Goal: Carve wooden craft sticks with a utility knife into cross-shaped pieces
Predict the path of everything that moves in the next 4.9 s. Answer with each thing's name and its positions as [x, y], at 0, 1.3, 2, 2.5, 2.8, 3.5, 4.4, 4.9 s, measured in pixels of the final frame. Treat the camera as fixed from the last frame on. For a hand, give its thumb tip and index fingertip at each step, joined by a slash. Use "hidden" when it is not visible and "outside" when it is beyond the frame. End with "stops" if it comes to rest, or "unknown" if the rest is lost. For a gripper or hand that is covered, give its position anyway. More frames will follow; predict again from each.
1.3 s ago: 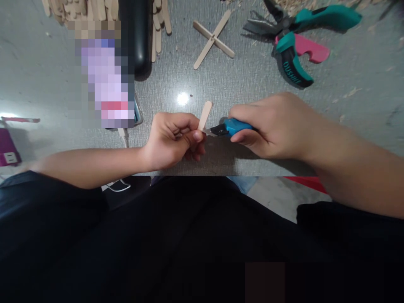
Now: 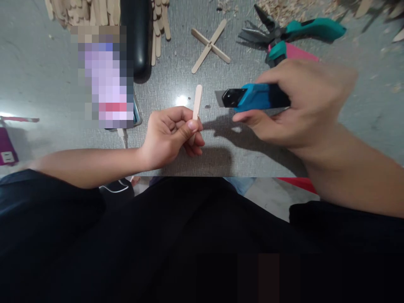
wooden craft stick: [196, 116] [199, 117] [196, 128] [196, 115] [196, 114] [198, 124] [193, 110] [192, 108]
blue utility knife: [265, 97] [247, 117] [239, 130] [245, 120] [245, 119] [243, 127] [243, 111] [245, 108]
left hand: [213, 117]/[195, 129] [218, 122]/[199, 133] [216, 133]/[195, 144] [214, 116]/[198, 130] [214, 115]/[197, 130] [221, 128]/[198, 140] [211, 109]/[194, 127] [209, 105]/[193, 122]
right hand: [222, 125]/[242, 101] [227, 128]/[238, 125] [222, 138]/[243, 133] [230, 127]/[247, 127] [226, 129]/[248, 124] [222, 134]/[247, 129] [213, 130]/[227, 110] [213, 127]/[229, 106]

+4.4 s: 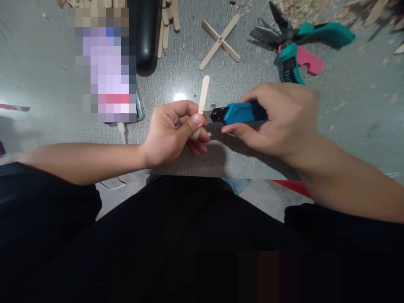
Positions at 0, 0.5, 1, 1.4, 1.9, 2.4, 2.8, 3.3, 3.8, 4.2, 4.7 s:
wooden craft stick: [201, 108] [200, 105] [202, 107] [202, 108] [205, 108] [208, 113] [207, 112] [207, 111] [209, 111] [210, 113] [211, 115]
blue utility knife: [250, 112] [252, 109] [253, 113] [258, 109] [256, 114] [254, 114] [256, 106] [258, 111] [259, 113] stops
left hand: [223, 108]/[199, 125] [219, 103]/[200, 120] [224, 108]/[201, 123] [224, 107]/[200, 123] [225, 110]/[205, 124] [230, 118]/[207, 131] [230, 115]/[204, 129] [229, 113]/[206, 127] [230, 114]/[207, 128] [234, 118]/[208, 128] [235, 123]/[207, 127]
right hand: [220, 129]/[232, 109] [219, 127]/[234, 106] [223, 131]/[233, 117] [228, 126]/[237, 112] [230, 132]/[234, 120] [226, 136]/[232, 117] [221, 131]/[239, 103] [227, 129]/[235, 114] [232, 128]/[237, 121] [234, 130]/[239, 124] [237, 131]/[245, 127]

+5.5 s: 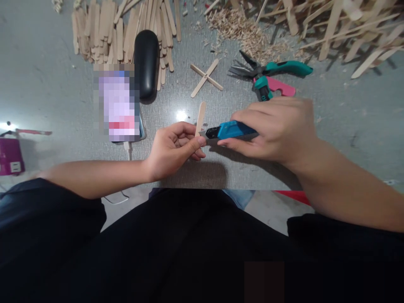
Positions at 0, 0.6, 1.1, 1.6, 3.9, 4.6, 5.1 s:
wooden craft stick: [199, 128] [199, 127] [199, 127] [213, 151] [208, 138] stops
blue utility knife: [241, 130] [246, 123] [246, 130] [270, 111] [267, 134] [261, 144] [260, 142]
left hand: [220, 139]/[201, 138] [217, 137]/[200, 136] [212, 132]/[198, 139] [202, 154]/[213, 156] [207, 188]/[220, 150] [203, 188]/[222, 147] [202, 187]/[221, 148]
right hand: [216, 144]/[235, 130] [218, 138]/[236, 123] [220, 141]/[234, 135] [289, 114]/[250, 131] [258, 103]/[266, 118] [280, 93]/[288, 151] unknown

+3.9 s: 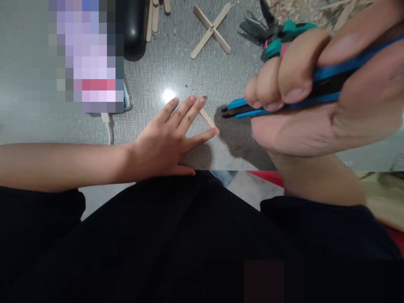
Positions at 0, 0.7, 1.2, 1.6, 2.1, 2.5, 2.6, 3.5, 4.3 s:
blue utility knife: [309, 91] [296, 106] [298, 102] [299, 101] [295, 116] [306, 86] [309, 87] [311, 105] [293, 104]
left hand: [200, 169]/[217, 129] [195, 169]/[219, 124] [194, 169]/[219, 126] [195, 169]/[219, 126] [190, 170]/[216, 126] [190, 171]/[217, 127] [191, 172]/[217, 128] [192, 172]/[220, 122] [194, 173]/[223, 124]

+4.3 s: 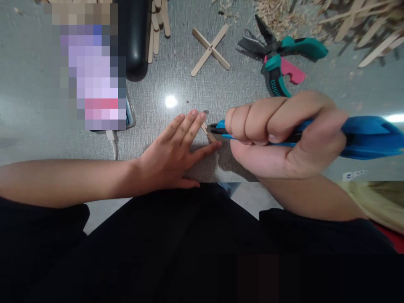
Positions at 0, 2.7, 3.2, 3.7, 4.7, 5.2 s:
wooden craft stick: [208, 131] [203, 121] stops
blue utility knife: [294, 134] [264, 146] [277, 135] [269, 140] [282, 130] [277, 133]
left hand: [197, 185]/[225, 138] [201, 172]/[222, 119] [200, 176]/[224, 120] [201, 175]/[223, 120] [198, 177]/[222, 119] [200, 174]/[220, 120]

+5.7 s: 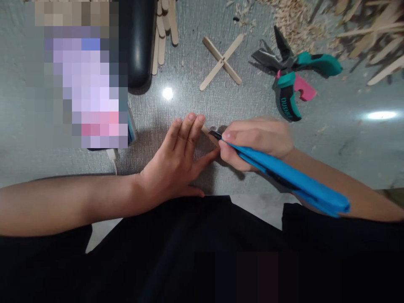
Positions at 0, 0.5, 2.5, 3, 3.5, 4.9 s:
blue utility knife: [275, 171] [271, 172] hidden [278, 176] [279, 176] [309, 175]
left hand: [198, 189]/[220, 141] [197, 192]/[223, 139] [203, 186]/[230, 141] [201, 187]/[227, 144] [200, 187]/[226, 143] [193, 192]/[231, 146]
right hand: [215, 145]/[220, 150] [212, 161]/[217, 149] unknown

